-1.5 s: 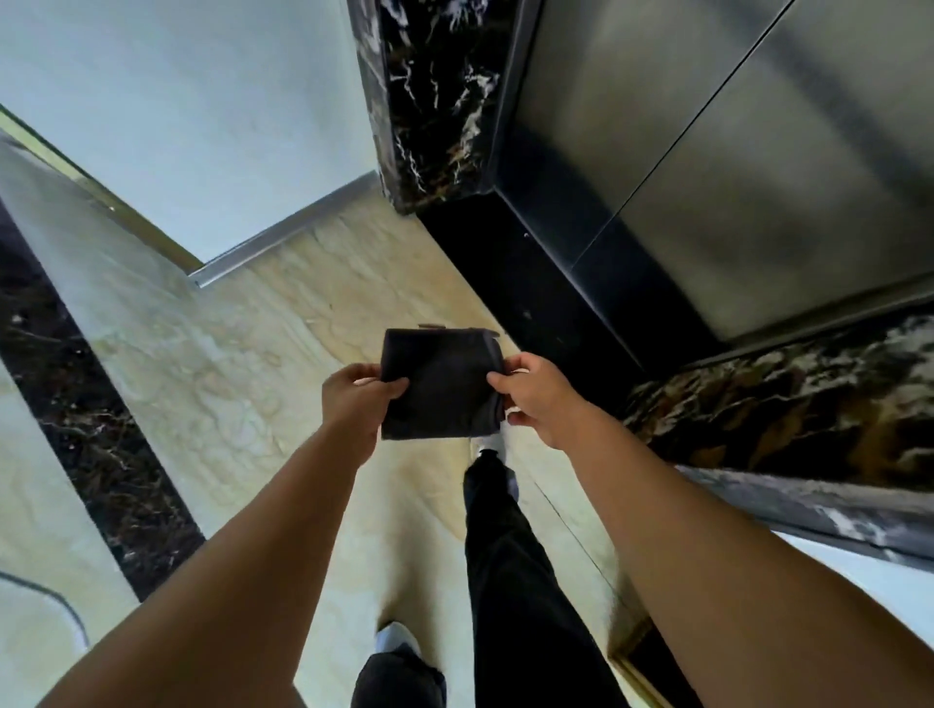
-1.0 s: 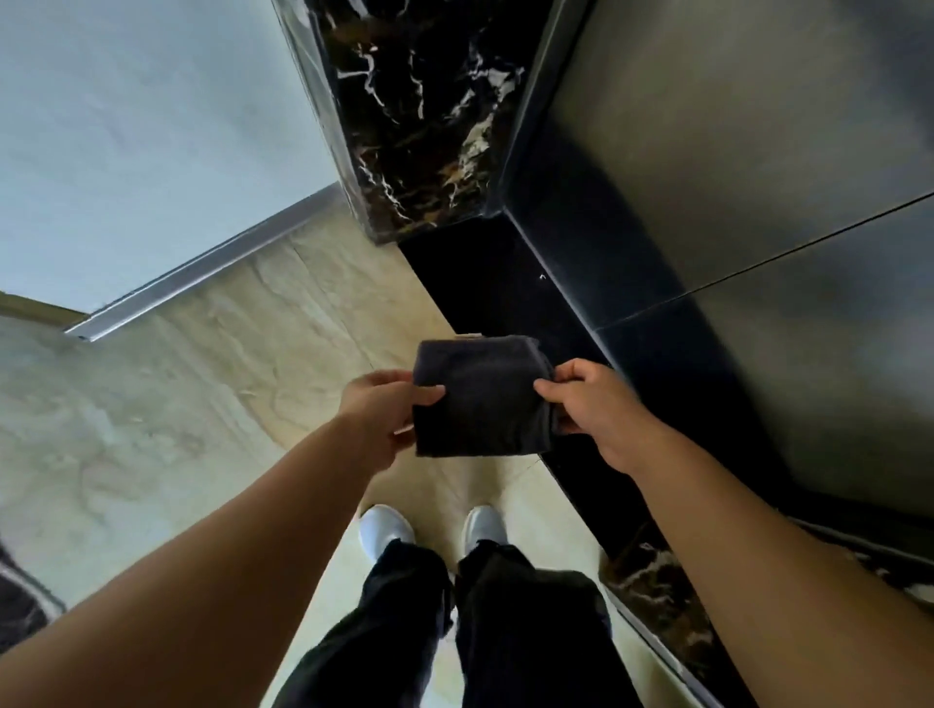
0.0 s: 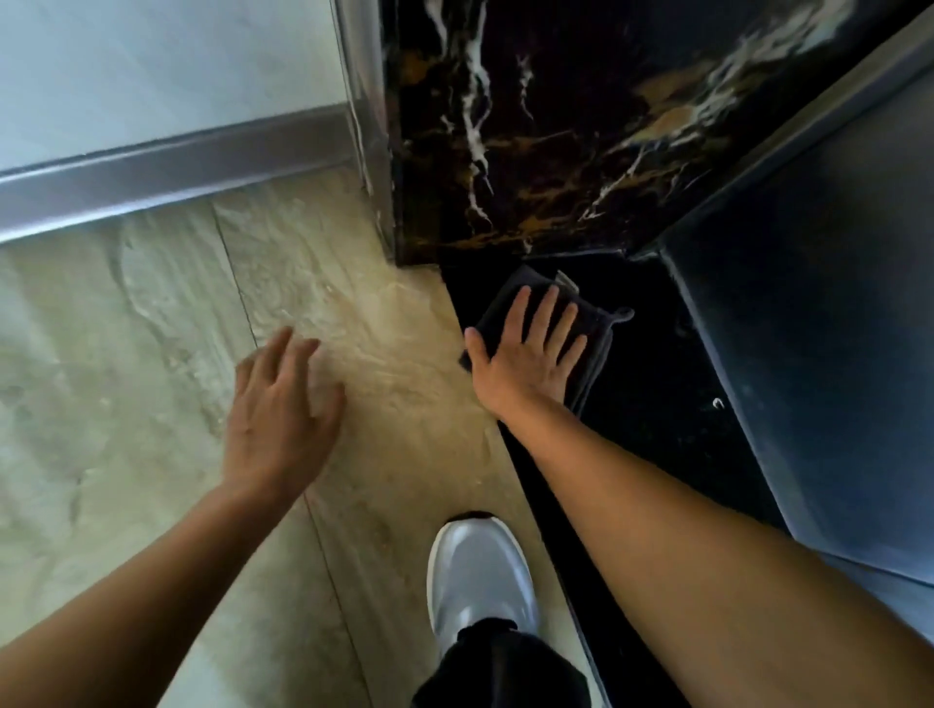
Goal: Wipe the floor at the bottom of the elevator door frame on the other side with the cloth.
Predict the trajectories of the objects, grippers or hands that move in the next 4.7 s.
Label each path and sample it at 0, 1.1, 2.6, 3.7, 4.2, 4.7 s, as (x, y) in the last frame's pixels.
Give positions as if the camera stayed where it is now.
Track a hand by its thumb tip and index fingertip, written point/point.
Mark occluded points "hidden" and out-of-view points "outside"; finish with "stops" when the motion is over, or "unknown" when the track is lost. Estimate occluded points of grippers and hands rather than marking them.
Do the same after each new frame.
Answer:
dark blue-gray folded cloth: (540, 336) (437, 335) (254, 262) (153, 272) outside (216, 242)
left hand: (337, 383)/(312, 341) (289, 411)/(206, 366) (250, 385)/(193, 367) (85, 410)/(4, 410) (66, 420)/(12, 422) (64, 421)/(4, 416)
right hand: (472, 335)/(522, 293) (412, 365)/(391, 317) (224, 310)/(202, 263) (184, 324)/(143, 304) outside (184, 292)/(179, 240)

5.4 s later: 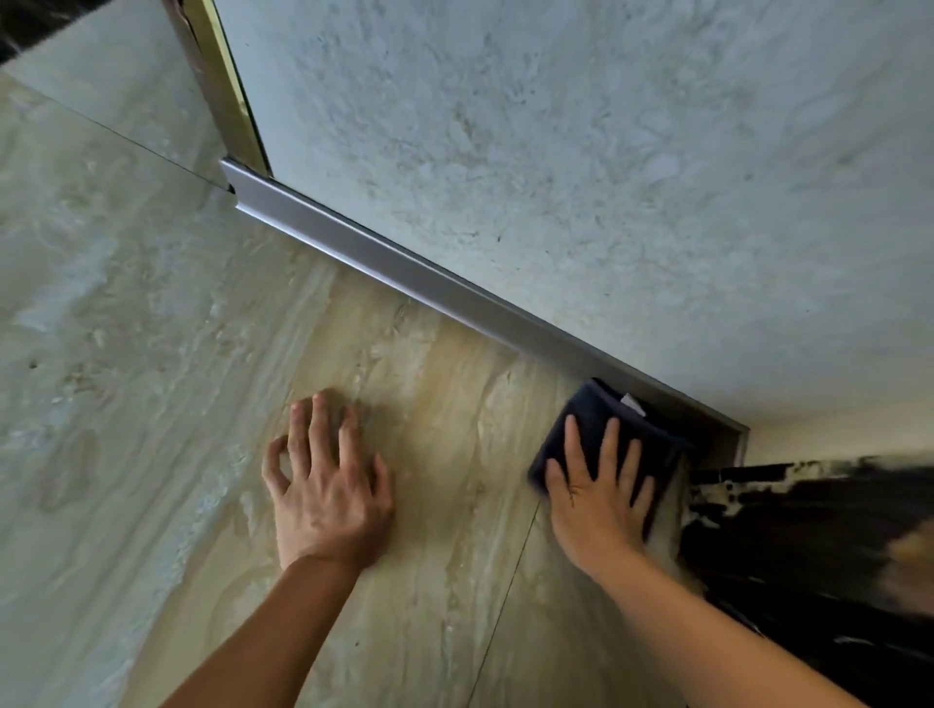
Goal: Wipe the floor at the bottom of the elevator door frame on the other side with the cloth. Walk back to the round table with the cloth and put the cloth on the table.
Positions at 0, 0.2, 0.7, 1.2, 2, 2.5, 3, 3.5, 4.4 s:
dark blue-gray folded cloth: (607, 453) (524, 505) (509, 532) (504, 543) hidden hidden hidden hidden hidden
left hand: (375, 459)/(344, 418) (374, 460)/(346, 421) (484, 518)/(441, 502) (456, 535)/(437, 530) unknown
right hand: (555, 459)/(580, 417) (465, 544)/(471, 479) (536, 527)/(559, 512) (539, 529)/(547, 515) unknown

